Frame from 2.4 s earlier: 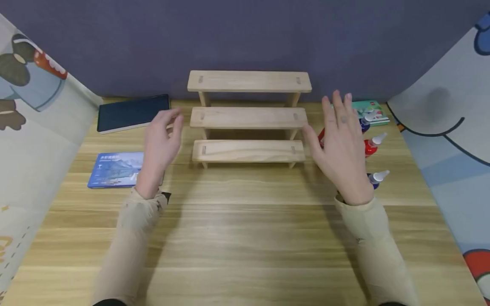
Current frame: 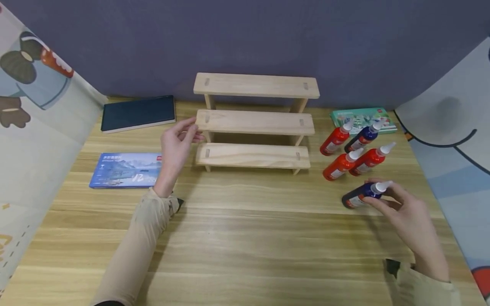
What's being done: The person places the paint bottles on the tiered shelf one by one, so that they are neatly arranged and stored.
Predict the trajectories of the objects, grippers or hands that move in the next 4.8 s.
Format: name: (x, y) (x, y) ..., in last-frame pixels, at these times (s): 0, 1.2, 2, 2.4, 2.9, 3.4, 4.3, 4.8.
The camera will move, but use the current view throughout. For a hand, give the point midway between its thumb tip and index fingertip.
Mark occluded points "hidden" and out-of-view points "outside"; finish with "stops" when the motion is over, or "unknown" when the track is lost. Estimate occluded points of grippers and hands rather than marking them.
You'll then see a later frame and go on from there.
dark blue paint bottle: (363, 195) (338, 159) (326, 132) (321, 122) (314, 110) stops
right hand: (371, 190) (347, 153) (333, 122) (327, 110) (319, 99) (316, 97) (341, 97) (363, 113)

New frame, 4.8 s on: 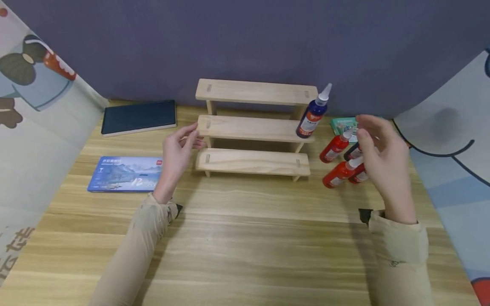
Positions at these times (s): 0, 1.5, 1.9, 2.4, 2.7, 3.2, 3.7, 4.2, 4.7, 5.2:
right hand: (363, 122) (373, 156) (367, 163) (357, 169) (353, 171) (351, 173) (351, 171) stops

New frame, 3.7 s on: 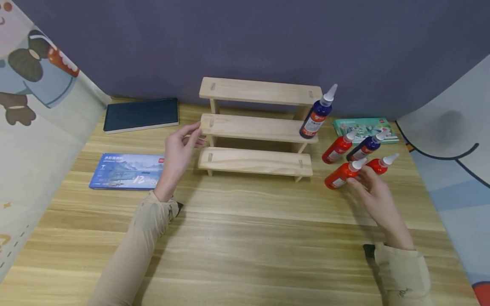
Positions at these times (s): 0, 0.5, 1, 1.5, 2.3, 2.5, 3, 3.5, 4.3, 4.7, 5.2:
orange-red paint bottle: (343, 174) (343, 175) (343, 176) (342, 175) (341, 168) (341, 166) (336, 164) (326, 159) (317, 153) (312, 150) (304, 147)
right hand: (354, 172) (352, 171) (353, 172) (354, 170) (352, 162) (352, 161) (345, 159) (336, 155) (327, 146) (320, 143) (313, 138)

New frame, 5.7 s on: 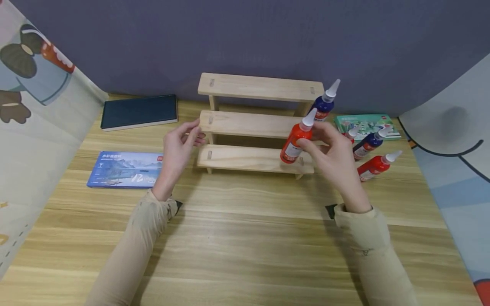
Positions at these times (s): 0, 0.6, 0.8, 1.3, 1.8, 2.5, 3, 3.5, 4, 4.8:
orange-red paint bottle: (296, 141) (286, 134) (283, 132) (277, 125) (271, 117) (263, 111) stops
right hand: (305, 132) (293, 124) (291, 122) (283, 114) (275, 105) (267, 99) (267, 97) (284, 102) (305, 111) (328, 122)

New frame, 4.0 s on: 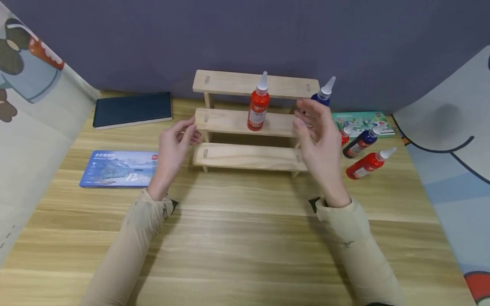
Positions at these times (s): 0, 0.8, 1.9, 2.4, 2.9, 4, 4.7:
right hand: (301, 109) (323, 119) (352, 127) (366, 129) (396, 126) (394, 146) (386, 156)

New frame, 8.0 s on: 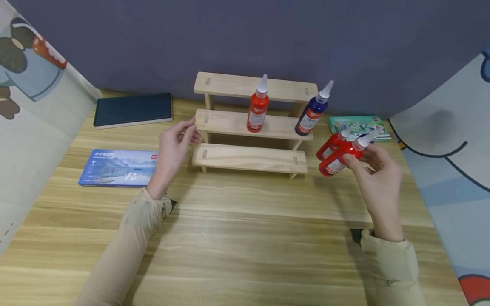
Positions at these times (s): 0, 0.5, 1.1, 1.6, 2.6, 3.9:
red paint bottle: (342, 157) (332, 153) (318, 151) (313, 153) (298, 152) (271, 150)
right hand: (355, 148) (344, 144) (329, 143) (322, 144) (306, 143) (275, 143)

